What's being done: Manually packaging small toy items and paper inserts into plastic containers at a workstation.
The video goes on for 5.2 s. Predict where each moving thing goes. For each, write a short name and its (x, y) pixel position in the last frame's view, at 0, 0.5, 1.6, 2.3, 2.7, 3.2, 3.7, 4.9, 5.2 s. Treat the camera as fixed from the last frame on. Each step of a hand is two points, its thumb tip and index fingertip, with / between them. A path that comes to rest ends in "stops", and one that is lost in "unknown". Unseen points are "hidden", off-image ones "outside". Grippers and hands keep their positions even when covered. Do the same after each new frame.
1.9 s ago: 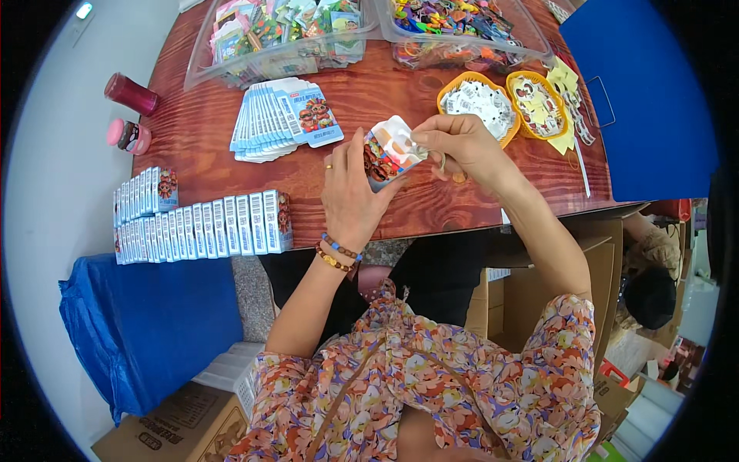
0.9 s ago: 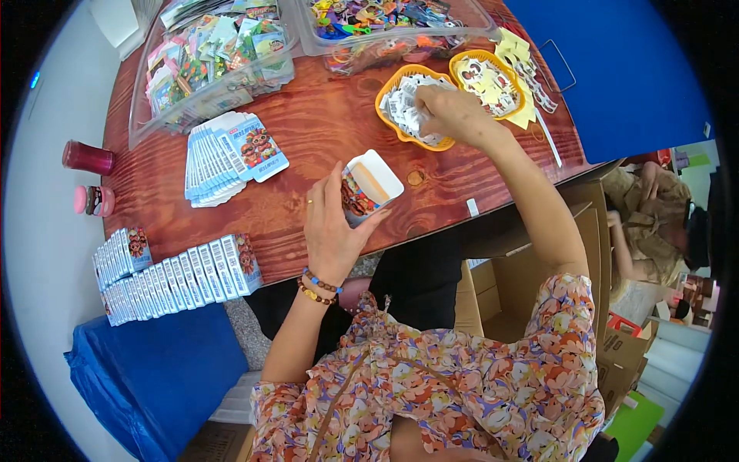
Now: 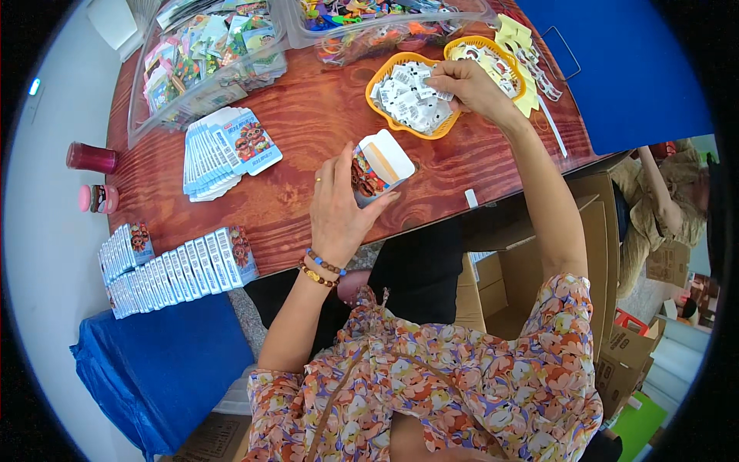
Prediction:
blue cartoon carton: (379, 169) (378, 157) (372, 158) (370, 159) (346, 165) (349, 168) (354, 180) (347, 184) (345, 183)
left hand: (388, 195)/(349, 144) (390, 185)/(349, 136) (381, 185)/(342, 139) (383, 187)/(341, 142) (373, 186)/(323, 150) (353, 191)/(322, 164) (342, 196)/(340, 175) (346, 189)/(326, 166) (343, 187)/(327, 157)
right hand: (426, 80)/(428, 89) (428, 84)/(428, 85) (468, 57)/(477, 54) (489, 49)/(485, 43) (369, 152)/(361, 139) (371, 174)/(383, 141) (380, 188)/(375, 169) (380, 169)/(361, 157) (382, 171)/(361, 160)

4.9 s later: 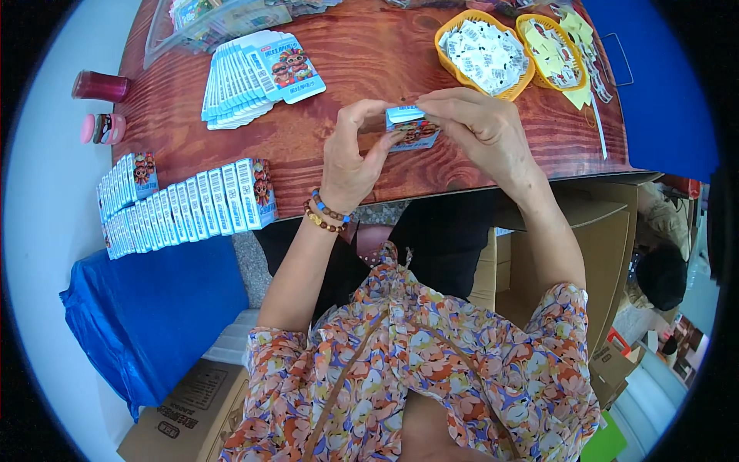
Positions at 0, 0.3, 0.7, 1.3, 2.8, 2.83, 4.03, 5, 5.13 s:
blue cartoon carton: (411, 127) (410, 126) (411, 131) (406, 130) (153, 173) stops
blue cartoon carton: (292, 69) (292, 69) (292, 69) (292, 69) (296, 77) (303, 72) (402, 128) (424, 179) (421, 188)
left hand: (395, 135)/(379, 105) (392, 132)/(383, 96) (393, 139)/(393, 98) (391, 128)/(399, 99) (148, 165)/(142, 145) (150, 157)/(141, 138) (400, 162)/(373, 105) (411, 187)/(402, 140) (411, 192)/(400, 144)
right hand: (440, 121)/(423, 103) (443, 123)/(424, 106) (435, 122)/(425, 112) (438, 123)/(414, 98) (341, 103)/(317, 83) (352, 102)/(327, 80) (436, 123)/(438, 105) (456, 118)/(440, 127) (446, 145)/(431, 144)

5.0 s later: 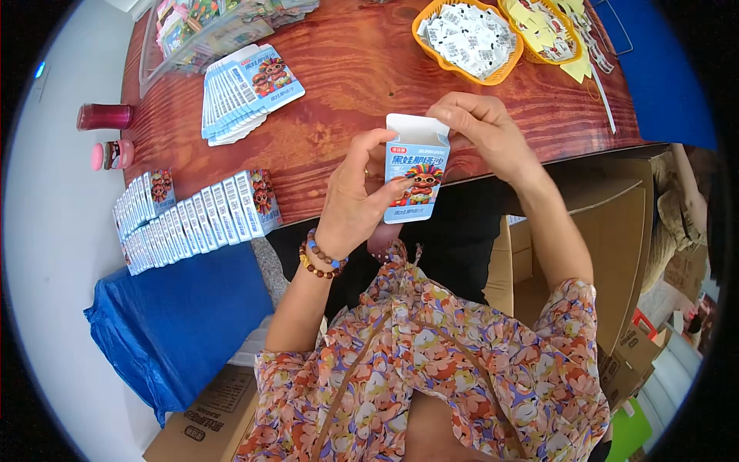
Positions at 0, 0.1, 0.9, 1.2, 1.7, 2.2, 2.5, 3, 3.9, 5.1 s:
blue cartoon carton: (415, 173) (413, 182) (410, 184) (409, 188) (420, 120) (353, 139) (351, 142) (342, 128) (359, 108) (344, 105)
green printed packet: hidden hidden hidden hidden hidden hidden outside outside (362, 107) (351, 107)
left hand: (407, 182)/(392, 136) (408, 187)/(391, 140) (409, 186)/(391, 130) (410, 185)/(396, 138) (390, 165)/(346, 112) (384, 159)/(326, 111) (386, 164)/(333, 115) (378, 149)/(325, 111) (379, 135)/(333, 94) (378, 132)/(326, 93)
right hand: (442, 107)/(429, 118) (435, 136)/(420, 136) (433, 156)/(410, 131) (436, 158)/(414, 132) (434, 113)/(419, 103) outside outside outside outside outside

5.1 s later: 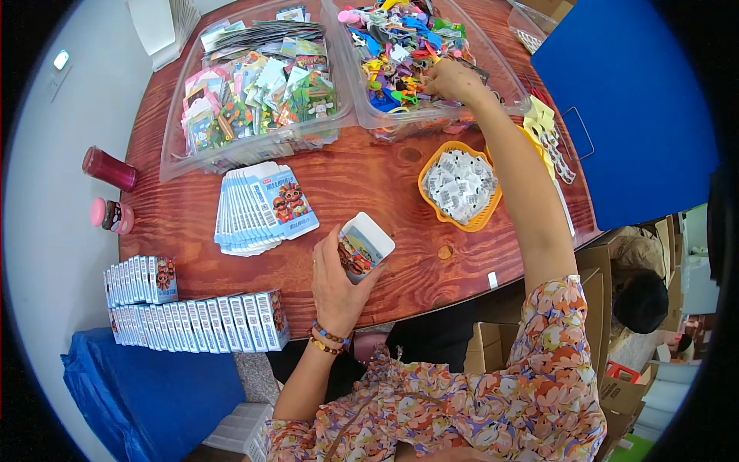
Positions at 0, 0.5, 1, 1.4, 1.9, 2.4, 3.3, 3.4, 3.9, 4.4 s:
blue cartoon carton: (361, 247) (373, 235) (382, 258) (382, 249) (403, 259) (410, 256) (423, 237) (422, 236) (411, 236) (405, 240)
green printed packet: (360, 243) (370, 232) (374, 239) (378, 245) (400, 254) (407, 252) (421, 232) (420, 230) (408, 232) (404, 237)
small orange toy keychain: (424, 80) (400, 183) (379, 248) hidden hidden hidden hidden hidden hidden hidden
small white sachet: hidden hidden hidden hidden hidden (451, 186) (475, 180) (467, 193) hidden hidden
left hand: (380, 265)/(341, 228) (385, 259)/(350, 223) (394, 274)/(360, 231) (395, 270)/(355, 233) (416, 278)/(385, 238) (421, 277)/(392, 233) (430, 260)/(402, 215) (429, 260)/(402, 215) (424, 259)/(392, 216) (418, 263)/(386, 221)
right hand: (420, 83)/(430, 88) (419, 175)/(410, 178) (402, 258)/(403, 248) (422, 207)/(421, 200) (461, 201)/(461, 188) (454, 189)/(459, 184) (478, 181)/(479, 177) (473, 194)/(474, 190) (471, 180)/(467, 174) (505, 150)/(510, 148)

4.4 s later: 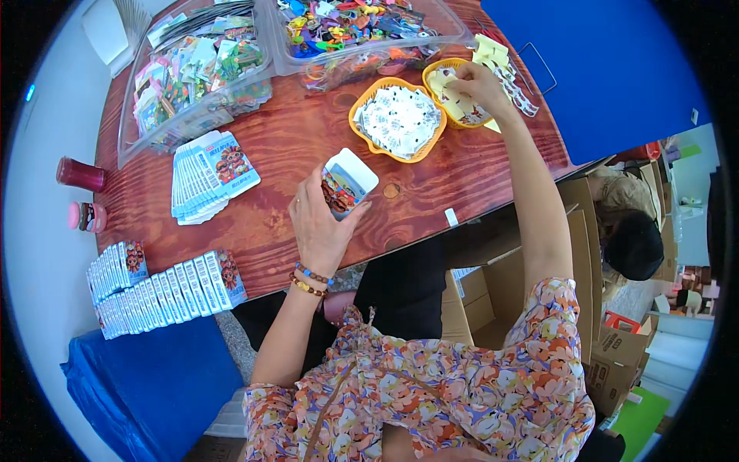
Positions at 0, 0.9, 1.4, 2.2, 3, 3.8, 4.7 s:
blue cartoon carton: (345, 184) (335, 191) (326, 185) (332, 228) (329, 234) (329, 229) (265, 256)
green printed packet: (343, 180) (336, 178) (330, 176) (337, 224) hidden hidden hidden
left hand: (364, 206)/(321, 167) (360, 206)/(311, 173) (355, 203)/(302, 178) (328, 245)/(322, 224) (328, 241)/(302, 214) (323, 233)/(321, 205) (260, 243)/(258, 226)
right hand: (449, 86)/(456, 83) (355, 178)/(341, 157) (356, 197)/(354, 169) (360, 229)/(346, 217) (356, 224)/(337, 213) (358, 220)/(338, 203) (308, 225)/(295, 214)

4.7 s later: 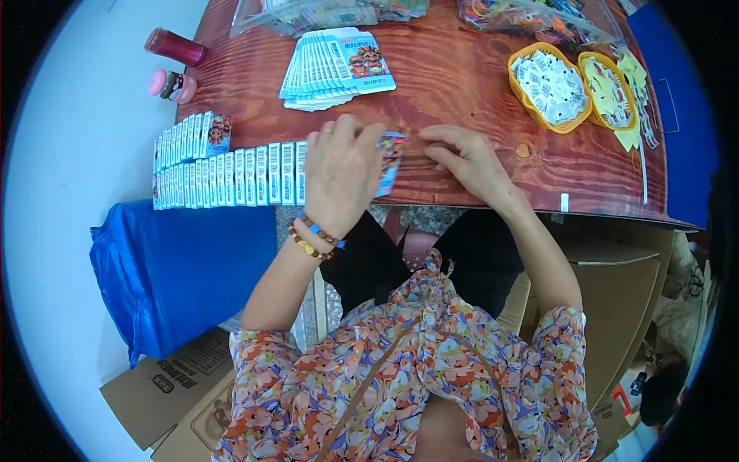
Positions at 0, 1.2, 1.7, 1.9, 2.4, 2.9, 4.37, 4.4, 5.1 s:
blue cartoon carton: (386, 163) hidden (224, 131) stops
blue cartoon carton: (367, 64) (367, 64) (367, 64) (367, 64) (366, 65) (451, 150) (473, 189) (472, 192) (471, 207)
blue cartoon carton: hidden (370, 163) (367, 169) (334, 174) stops
left hand: (379, 149)/(385, 131) (245, 116)/(234, 92) (364, 194)/(354, 131) (350, 197)/(334, 119) (346, 199)/(345, 140) (416, 159)/(409, 122) (454, 197)/(448, 143) (455, 199)/(450, 147) (456, 212)/(451, 162)
right hand: (431, 151)/(420, 135) (385, 163)/(397, 126) (373, 161)/(382, 135) (352, 164)/(348, 134) (394, 96)/(385, 69) (457, 199)/(451, 170) (490, 183)/(490, 155) (490, 185)/(488, 158) (490, 171)/(477, 163)

